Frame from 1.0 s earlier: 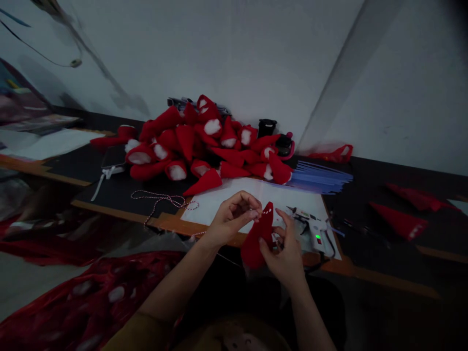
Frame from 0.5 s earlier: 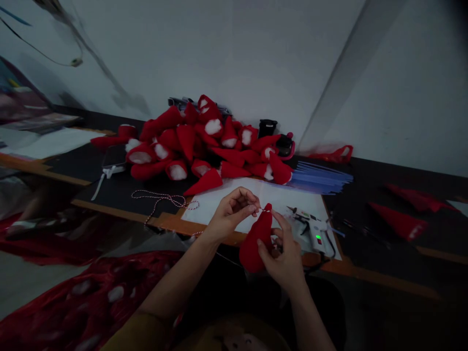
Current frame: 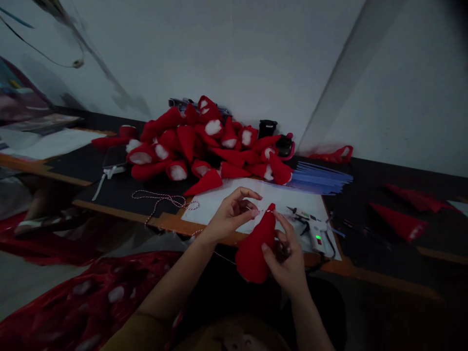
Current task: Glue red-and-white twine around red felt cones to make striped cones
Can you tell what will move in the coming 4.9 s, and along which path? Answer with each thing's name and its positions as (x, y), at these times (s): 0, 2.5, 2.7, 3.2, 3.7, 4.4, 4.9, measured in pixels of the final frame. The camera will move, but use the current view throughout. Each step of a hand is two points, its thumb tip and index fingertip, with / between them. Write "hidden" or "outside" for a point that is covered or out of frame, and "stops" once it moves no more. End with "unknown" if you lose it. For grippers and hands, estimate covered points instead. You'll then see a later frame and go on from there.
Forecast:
red felt cone with white stuffing: (257, 249) (264, 277) (265, 275) (270, 285) (258, 289) (253, 308) (251, 245)
red-and-white twine: (261, 211) (271, 238) (268, 238) (269, 241) (265, 246) (270, 268) (283, 227)
small thread snips: hidden hidden hidden (295, 255) (291, 259) (296, 255) (301, 226)
left hand: (260, 213)/(258, 201) (274, 240)/(268, 246) (267, 241)/(264, 246) (266, 240)/(263, 245) (261, 251)/(260, 257) (265, 268)/(265, 276) (271, 255)/(281, 267)
right hand: (263, 245)/(274, 214) (273, 254)/(273, 245) (280, 252)/(278, 241) (281, 254)/(276, 242) (270, 265)/(275, 236) (286, 295)/(263, 253) (276, 233)/(277, 223)

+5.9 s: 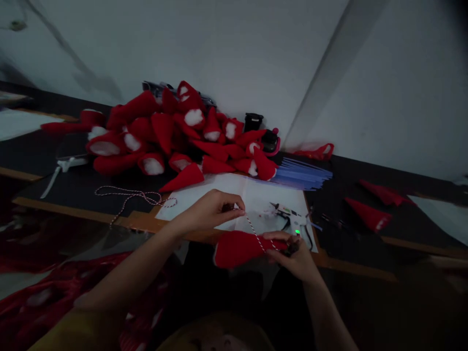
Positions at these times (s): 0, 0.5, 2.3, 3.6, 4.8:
red felt cone with white stuffing: (243, 248) (269, 235) (321, 213) (319, 233) (308, 225)
red-and-white twine: (252, 228) (300, 235) (282, 265) hidden (296, 229)
small thread snips: (292, 244) (325, 245) (364, 245) (372, 262) (361, 254)
left hand: (246, 212)/(244, 215) (270, 244)/(270, 251) (263, 297)/(268, 296) unknown
right hand: (268, 251)/(264, 238) (306, 242)/(301, 230) (344, 227)/(350, 222) (352, 246)/(355, 241) (327, 240)/(334, 231)

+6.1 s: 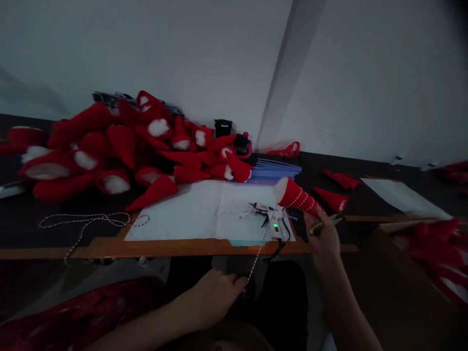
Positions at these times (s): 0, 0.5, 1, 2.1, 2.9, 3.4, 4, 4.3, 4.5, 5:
red felt cone with white stuffing: (296, 197) (294, 197) (292, 197) (273, 224) (250, 239) (214, 242) (206, 244) (199, 248) (194, 250) (191, 253)
red-and-white twine: (262, 245) (257, 247) (251, 252) (246, 210) (239, 243) (210, 243) (203, 246) (198, 250) (192, 252) (190, 255)
small thread snips: (324, 224) (319, 225) (314, 226) (313, 229) (286, 223) (255, 236) (240, 239) (232, 224) (224, 222) (223, 219)
left hand: (234, 290)/(245, 285) (226, 293)/(237, 291) (216, 285)/(227, 284) (237, 193)/(240, 199) (220, 238)/(229, 222) (192, 251)/(199, 245) (181, 262)/(189, 252) (176, 266)/(181, 257) (177, 269)/(179, 260) (175, 275)/(177, 266)

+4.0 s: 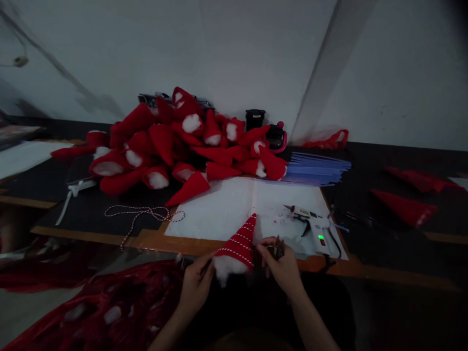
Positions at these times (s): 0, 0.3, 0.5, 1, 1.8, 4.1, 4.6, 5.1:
red felt cone with white stuffing: (238, 248) (232, 251) (226, 252) (224, 255) (222, 257) (221, 257) (241, 227) (244, 225)
red-and-white twine: (235, 249) (230, 252) (224, 253) (222, 256) (221, 258) (216, 253) (240, 224) (244, 227)
small thread snips: (277, 249) (267, 228) (258, 225) (256, 222) (251, 229) hidden (272, 251) (283, 250)
left hand: (214, 263)/(221, 253) (210, 267)/(214, 257) (210, 270)/(212, 259) (208, 275)/(210, 264) (208, 276)/(209, 265) (199, 270)/(207, 260) (225, 239)/(233, 226) (251, 243)/(257, 238)
right hand: (259, 243)/(258, 246) (254, 230)/(257, 218) (247, 227)/(249, 218) (242, 224)/(247, 211) (234, 238)/(241, 215) unknown

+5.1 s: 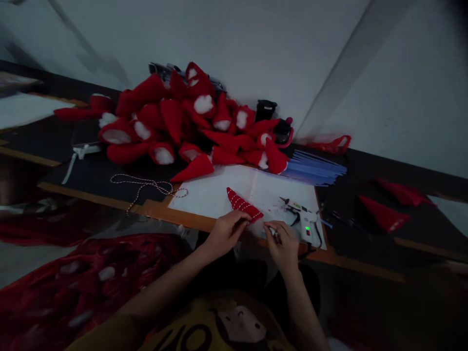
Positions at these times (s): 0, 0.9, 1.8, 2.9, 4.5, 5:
white hot glue gun: (305, 220) (316, 239) (299, 253) (288, 238) (302, 232) (302, 240)
left hand: (248, 223)/(253, 220) (248, 231)/(253, 224) (252, 232)/(258, 227) (250, 232)/(256, 229) unknown
right hand: (270, 228)/(264, 225) (300, 253)/(300, 250) (288, 266)/(290, 256) (279, 249)/(279, 245) (291, 239)/(293, 237) (290, 246)/(292, 249)

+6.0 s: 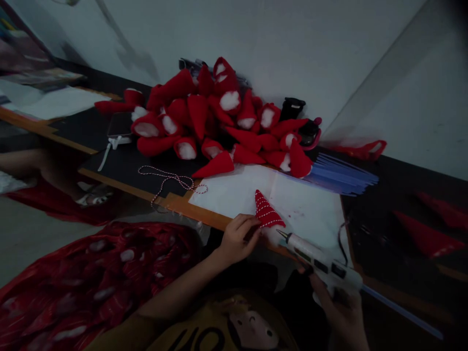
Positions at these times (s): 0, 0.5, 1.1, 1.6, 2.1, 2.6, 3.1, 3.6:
red-and-white twine: (265, 217) (271, 215) stops
white hot glue gun: (325, 266) (317, 240) (305, 227) (297, 216) (297, 213) (292, 206) (322, 215) (333, 261)
left hand: (258, 231)/(263, 223) (268, 233)/(274, 226) (268, 233)/(276, 227) (268, 234)/(277, 227) (267, 234)/(276, 227) (267, 234)/(276, 227) (273, 240)/(273, 221) (271, 227)/(278, 222)
right hand: (310, 276)/(315, 268) (307, 251)/(306, 246) (297, 236)/(299, 233) (294, 225)/(294, 219) (293, 222)/(293, 216) (288, 214)/(289, 209) (313, 225)/(310, 227) (321, 273)/(322, 262)

